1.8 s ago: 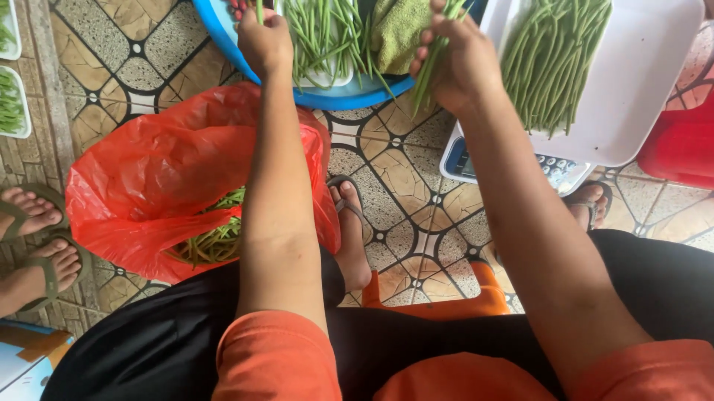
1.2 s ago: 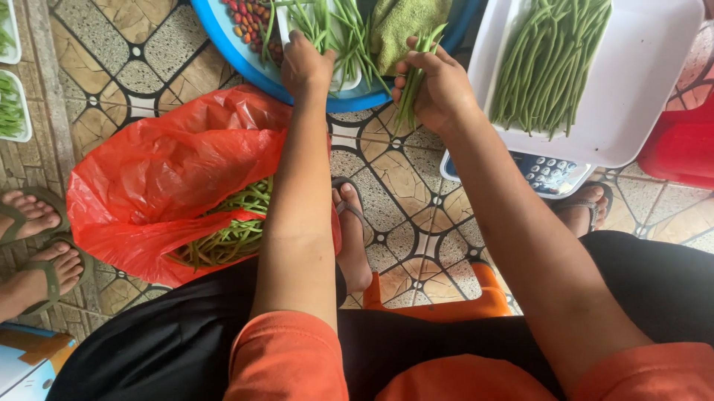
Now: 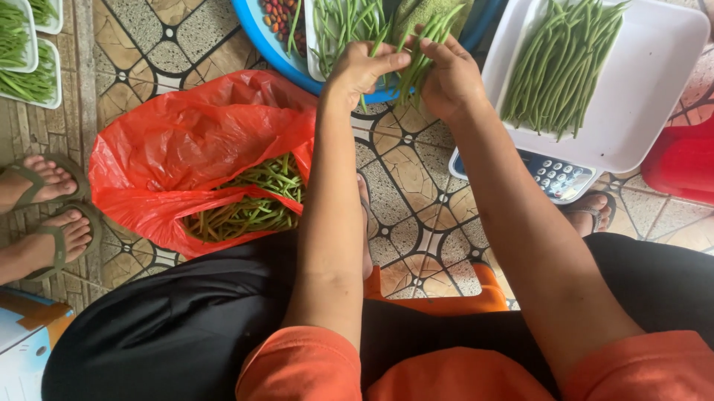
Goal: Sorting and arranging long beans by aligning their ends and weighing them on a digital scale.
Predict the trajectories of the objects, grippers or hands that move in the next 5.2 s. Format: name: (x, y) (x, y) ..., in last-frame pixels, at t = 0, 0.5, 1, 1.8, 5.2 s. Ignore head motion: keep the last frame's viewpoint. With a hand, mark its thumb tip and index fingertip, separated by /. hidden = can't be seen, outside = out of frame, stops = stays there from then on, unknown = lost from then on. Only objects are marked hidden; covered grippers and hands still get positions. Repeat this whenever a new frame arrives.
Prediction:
small bunch of green beans: (424, 53) (432, 60) (431, 73) (429, 78) hidden
left hand: (410, 58)/(401, 60) (410, 52)/(401, 55) (411, 69)/(403, 72) (342, 67)/(341, 54) unknown
right hand: (423, 40)/(418, 31) (425, 40)/(420, 30) (423, 56)/(422, 55) (428, 65)/(424, 55) (684, 57)/(683, 56)

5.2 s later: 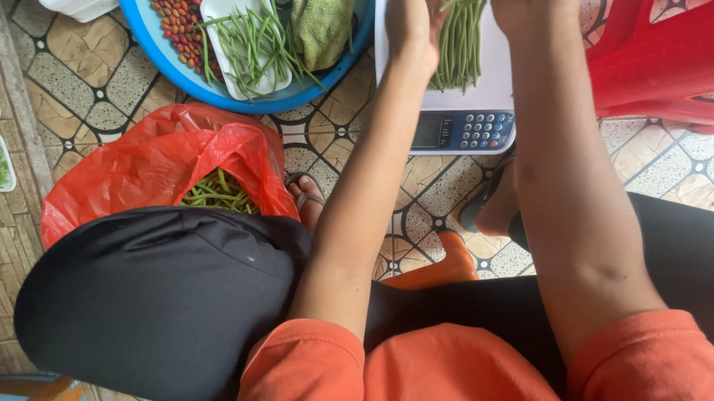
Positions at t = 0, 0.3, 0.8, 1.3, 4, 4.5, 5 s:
white foam tray full of green beans: (455, 47) (455, 47) (455, 47) (436, 36) (136, 120) (96, 78) (96, 78)
small bunch of green beans: hidden (492, 5) (502, 49) (504, 44) (333, 70) (360, 73) (444, 33)
right hand: outside (519, 12)/(518, 9) (482, 59)/(479, 52) (481, 42)/(480, 37) (313, 78)/(309, 75) (339, 68)/(342, 78) (428, 17)/(424, 21)

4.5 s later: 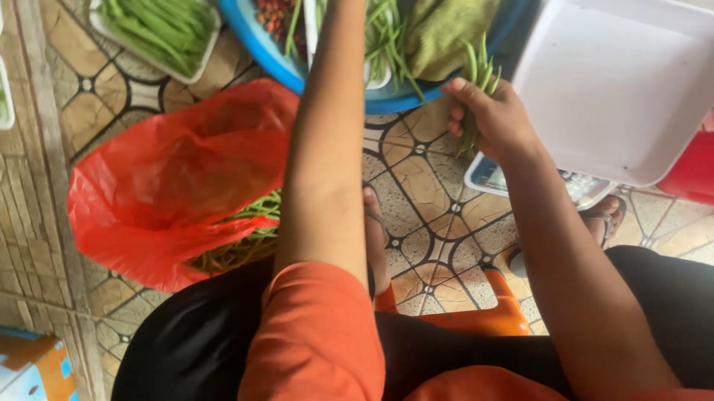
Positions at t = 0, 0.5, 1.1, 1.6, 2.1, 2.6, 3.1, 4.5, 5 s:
small bunch of green beans: (476, 95) (597, 80) (691, 96) (629, 94) (606, 88) (568, 96) (556, 91) (552, 78) (552, 78)
right hand: (454, 82)/(449, 92) (585, 56)/(575, 57) outside outside/(649, 42) (614, 62)/(613, 57) (562, 90)/(573, 92) (577, 75)/(580, 70) (584, 90)/(579, 81) (559, 112)/(558, 113)

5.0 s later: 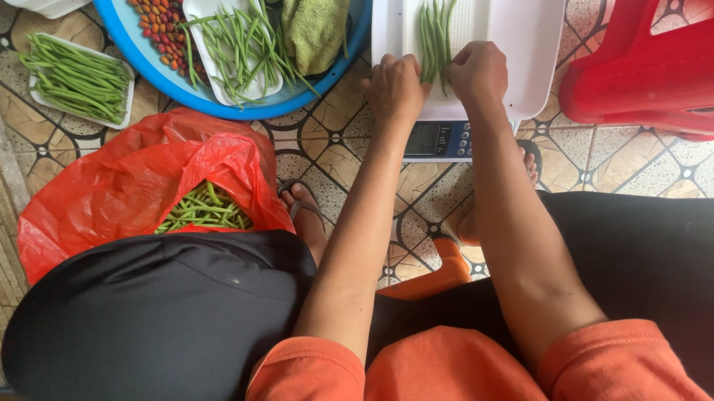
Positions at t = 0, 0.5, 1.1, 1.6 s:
small bunch of green beans: (435, 45) (438, 46) (442, 47) (445, 34)
left hand: (429, 84)/(417, 76) (426, 85)/(417, 77) (435, 62)/(421, 69) (440, 42)/(436, 50)
right hand: (463, 77)/(460, 77) (451, 61)/(452, 70) (465, 66)/(464, 69) (460, 63)/(476, 74)

